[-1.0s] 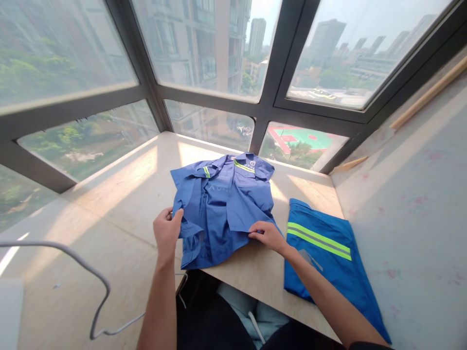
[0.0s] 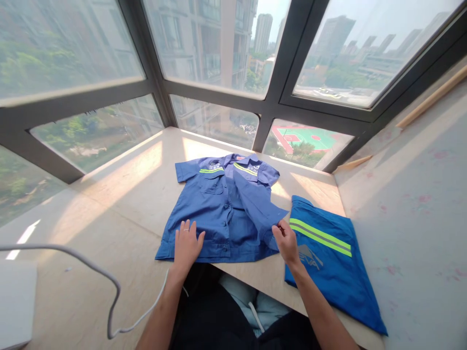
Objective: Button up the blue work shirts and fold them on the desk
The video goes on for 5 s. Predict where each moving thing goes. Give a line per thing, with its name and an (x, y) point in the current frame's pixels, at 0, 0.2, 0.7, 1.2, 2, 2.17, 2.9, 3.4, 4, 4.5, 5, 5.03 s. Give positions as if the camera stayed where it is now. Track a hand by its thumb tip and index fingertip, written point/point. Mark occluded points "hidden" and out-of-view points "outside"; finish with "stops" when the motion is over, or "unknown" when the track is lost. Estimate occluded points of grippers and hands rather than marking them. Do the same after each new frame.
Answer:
left hand: (203, 233)/(197, 223) (222, 244)/(217, 233) (223, 250)/(225, 246) (224, 246)/(229, 242) (227, 247)/(228, 243) (227, 247)/(229, 246) (229, 243)/(223, 241) stops
right hand: (274, 226)/(275, 232) (252, 238)/(253, 237) (251, 230)/(249, 230) (237, 241)/(235, 242) (235, 236)/(239, 246) (236, 236)/(234, 236) (232, 243)/(226, 242) (233, 242)/(227, 241) (236, 243)/(229, 241) (234, 252)/(227, 239) (237, 248)/(230, 239) (238, 248)/(231, 239)

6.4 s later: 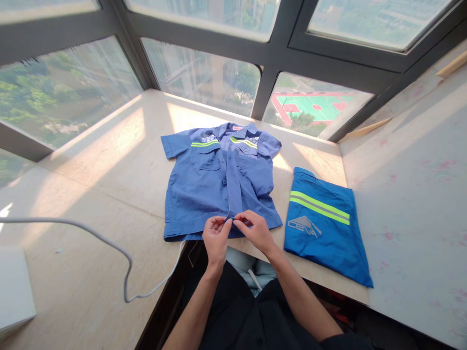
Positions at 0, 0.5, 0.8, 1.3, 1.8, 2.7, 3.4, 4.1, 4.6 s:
blue short-sleeved work shirt with chest pockets: (225, 179) (226, 179) (226, 179) (226, 179) (225, 180) (224, 179) (223, 179) (222, 188) (220, 189)
left hand: (231, 220)/(222, 220) (232, 221)/(226, 231) (230, 221)/(224, 231) (235, 223)/(231, 223) (232, 223)/(227, 216) (226, 223)/(226, 228) (215, 231)/(207, 218) (197, 230)/(188, 227) (216, 212)/(211, 200)
right hand: (236, 221)/(234, 222) (238, 217)/(237, 222) (235, 218)/(235, 220) (234, 218)/(234, 222) (238, 217)/(237, 222) (232, 220)/(233, 223) (256, 208)/(255, 199) (285, 226)/(284, 228) (260, 193)/(258, 180)

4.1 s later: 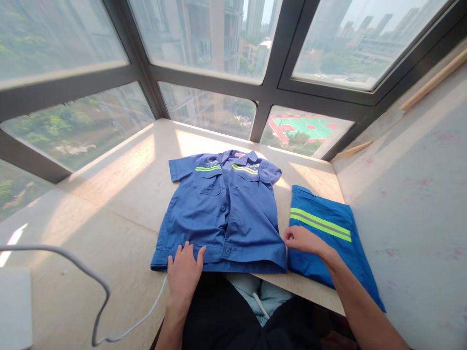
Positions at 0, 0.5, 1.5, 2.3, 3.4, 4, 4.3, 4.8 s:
left hand: (202, 248)/(193, 245) (220, 230)/(215, 217) (226, 184)/(221, 180) (228, 154)/(227, 156) (225, 220)/(227, 217) (226, 224)/(224, 222) (222, 244)/(224, 234) (220, 259)/(223, 245)
right hand: (287, 243)/(287, 245) (261, 210)/(259, 198) (251, 189)/(245, 180) (247, 185)/(246, 176) (236, 219)/(230, 222) (233, 225)/(234, 227) (232, 226)/(230, 229) (225, 227)/(227, 223)

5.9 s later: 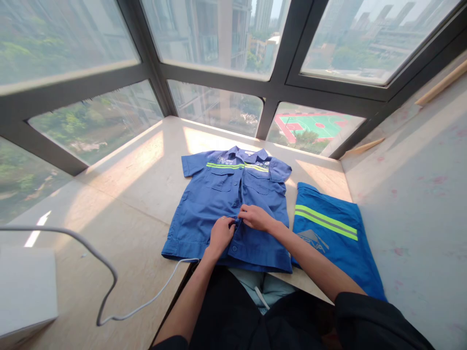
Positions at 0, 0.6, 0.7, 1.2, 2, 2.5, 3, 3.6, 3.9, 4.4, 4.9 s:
left hand: (233, 224)/(237, 221) (236, 223)/(238, 222) (236, 223)/(237, 222) (234, 222)/(233, 222) (241, 229)/(236, 220) (235, 228)/(236, 220) (236, 229)/(237, 220) (235, 228)/(237, 223) (235, 228)/(237, 224) (235, 223)/(234, 221) (235, 223)/(236, 223)
right hand: (245, 219)/(239, 219) (241, 222)/(237, 224) (241, 222)/(236, 224) (242, 222)/(236, 224) (241, 223)/(235, 224) (239, 223)/(237, 224) (240, 222)/(236, 224) (243, 220)/(237, 225) (242, 221)/(236, 225) (241, 223)/(241, 220) (238, 227)/(237, 224)

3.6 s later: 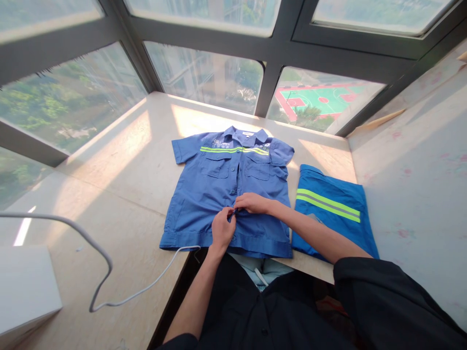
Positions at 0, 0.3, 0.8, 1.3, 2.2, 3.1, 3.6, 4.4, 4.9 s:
left hand: (233, 215)/(235, 211) (233, 216)/(235, 211) (233, 211)/(232, 209) (233, 211)/(234, 211) (232, 213)/(232, 216) (227, 232)/(221, 217) (224, 211)/(216, 201) (220, 220)/(211, 207) (216, 242)/(221, 242)
right hand: (241, 207)/(235, 212) (241, 208)/(235, 212) (239, 210)/(239, 207) (236, 214)/(235, 212) (239, 214)/(240, 216) (274, 204)/(273, 198) (273, 192)/(277, 181) (262, 242)/(258, 218) (243, 196)/(241, 183)

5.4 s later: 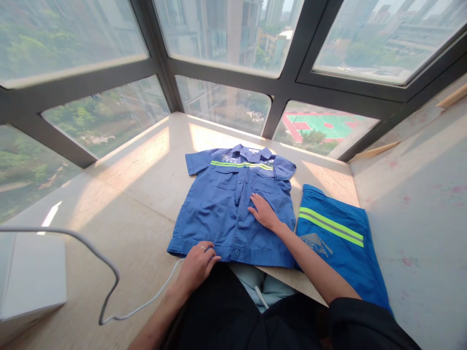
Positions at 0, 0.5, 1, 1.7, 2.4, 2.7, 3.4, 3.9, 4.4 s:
left hand: (216, 254)/(214, 256) (178, 241)/(171, 238) (177, 236)/(169, 230) (240, 189)/(240, 184) (241, 184)/(245, 180) (240, 202)/(244, 199) (239, 201)/(241, 200) (241, 197)/(242, 199) (241, 198)/(243, 197)
right hand: (249, 208)/(248, 197) (252, 209)/(251, 199) (252, 209)/(250, 199) (250, 199)/(241, 191) (249, 199)/(243, 199) (248, 198)/(244, 199) (247, 201)/(242, 203) stops

